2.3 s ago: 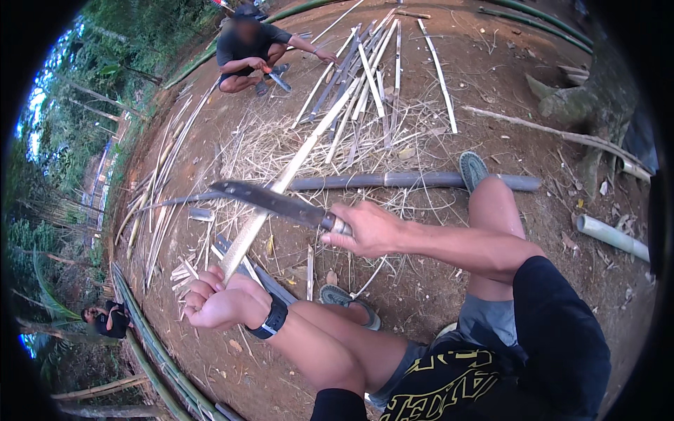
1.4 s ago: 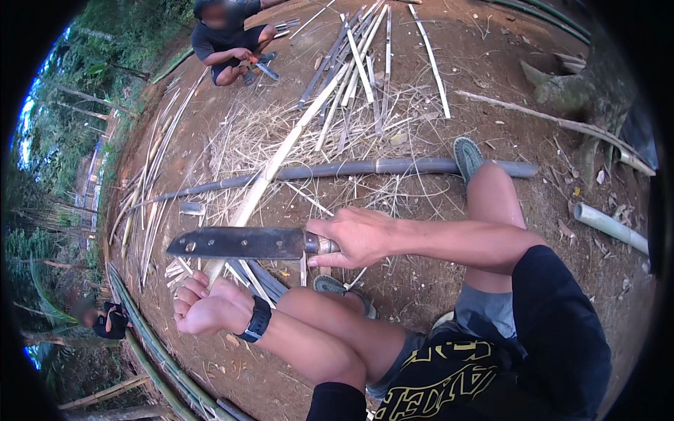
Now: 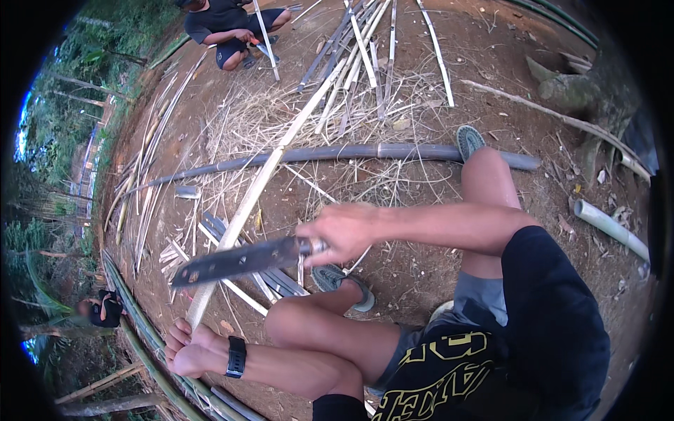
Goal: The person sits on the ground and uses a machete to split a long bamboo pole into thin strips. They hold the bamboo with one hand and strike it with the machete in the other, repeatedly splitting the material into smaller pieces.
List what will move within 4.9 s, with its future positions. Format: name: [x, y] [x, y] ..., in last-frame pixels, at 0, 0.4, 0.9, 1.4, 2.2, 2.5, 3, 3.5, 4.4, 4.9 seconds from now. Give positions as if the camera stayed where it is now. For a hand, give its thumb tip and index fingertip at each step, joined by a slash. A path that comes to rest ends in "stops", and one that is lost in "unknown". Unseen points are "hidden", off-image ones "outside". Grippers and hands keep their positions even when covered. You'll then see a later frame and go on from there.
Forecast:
machete with perforated blade: [251, 259] [378, 141] [407, 216] [404, 216] [287, 242] [351, 145] [317, 172] [323, 178] [345, 159] [320, 198]
long split bamboo strip: [271, 164] [266, 174] [263, 181] [281, 174] [293, 198] [283, 214] [283, 208] [279, 219] [283, 221] [289, 220]
left hand: [166, 348]/[183, 363] [159, 363]/[180, 366] [151, 389]/[175, 385] outside [143, 378]/[170, 389] [148, 378]/[176, 386] [153, 361]/[176, 372] [160, 361]/[182, 373] [161, 368]/[183, 380] [170, 360]/[187, 370]
right hand: [312, 248]/[320, 231] [387, 168]/[404, 167] [429, 235]/[432, 224] [425, 236]/[430, 228] [374, 239]/[369, 228] [401, 179]/[393, 168] [386, 194]/[378, 188] [387, 186]/[382, 177] [401, 169]/[399, 156] [388, 208]/[382, 200]

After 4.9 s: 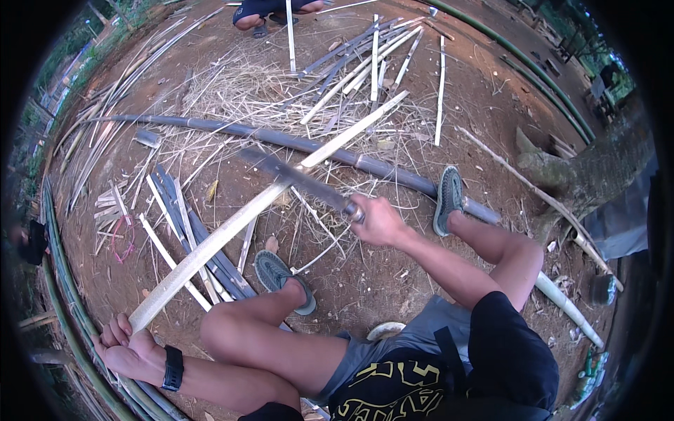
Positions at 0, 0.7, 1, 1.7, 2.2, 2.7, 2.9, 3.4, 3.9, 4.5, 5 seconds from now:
machete with perforated blade: [305, 184] [334, 162] [316, 177] [366, 152] [402, 151] [380, 237] [386, 218] [386, 218] [376, 241] [379, 236] [384, 200]
long split bamboo strip: [269, 196] [276, 186] [285, 184] [281, 194] [274, 194] [281, 200] [283, 205] [166, 201] [187, 252] [178, 261] [185, 263]
left hand: [93, 329]/[112, 346] [97, 322]/[114, 339] [104, 305]/[121, 323] [95, 322]/[113, 340] [84, 341]/[107, 362] [82, 373]/[107, 389] [81, 371]/[109, 389] [88, 350]/[73, 269] [78, 318]/[110, 320] [81, 368]/[102, 316] [74, 344]/[115, 337]
right hand: [367, 216]/[362, 207] [376, 209]/[372, 200] [368, 214]/[359, 205] [384, 194]/[383, 188] [401, 190]/[407, 188] [359, 214]/[358, 219] [342, 160]/[327, 169] [211, 175]/[204, 184] [369, 274]/[386, 262] [380, 276]/[391, 259] [376, 235]/[386, 241]

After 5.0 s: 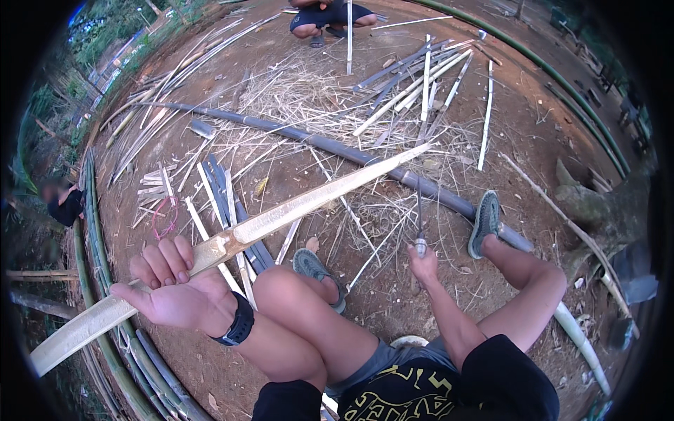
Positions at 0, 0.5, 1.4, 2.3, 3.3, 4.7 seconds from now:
machete with perforated blade: [419, 216] [364, 191] [388, 189] [424, 192] [398, 185] [322, 240]
long split bamboo strip: [237, 238] [266, 228] [259, 219] [268, 239] [284, 237] [279, 214]
left hand: [108, 290]/[154, 291] [109, 283]/[164, 283] [128, 244]/[157, 267] [118, 318]/[143, 312] [123, 320]/[148, 317] [102, 327]/[132, 289]
right hand: [409, 248]/[417, 256] [384, 250]/[391, 244] [397, 221]/[405, 225] [422, 222]/[431, 223] [418, 223]/[423, 213] [348, 287]/[359, 268]

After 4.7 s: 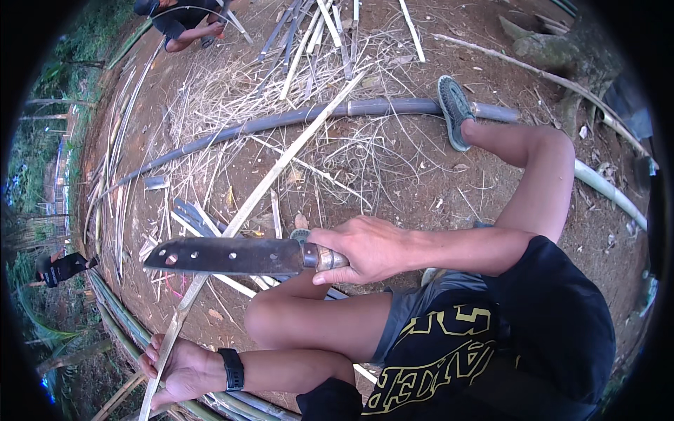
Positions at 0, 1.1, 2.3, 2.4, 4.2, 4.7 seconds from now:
machete with perforated blade: [247, 256] [261, 227] [320, 138] [317, 140] [258, 181] [231, 251]
long split bamboo strip: [232, 229] [228, 210] [237, 224] [238, 223] [148, 242] [182, 278]
left hand: [159, 412]/[156, 373] [140, 408]/[149, 380] [144, 411]/[163, 386] [145, 412]/[162, 386] unknown
right hand: [324, 268]/[328, 239] [335, 247]/[344, 227] [359, 165]/[374, 159] [354, 174]/[368, 166] [323, 212]/[316, 190] [325, 245]/[317, 230]

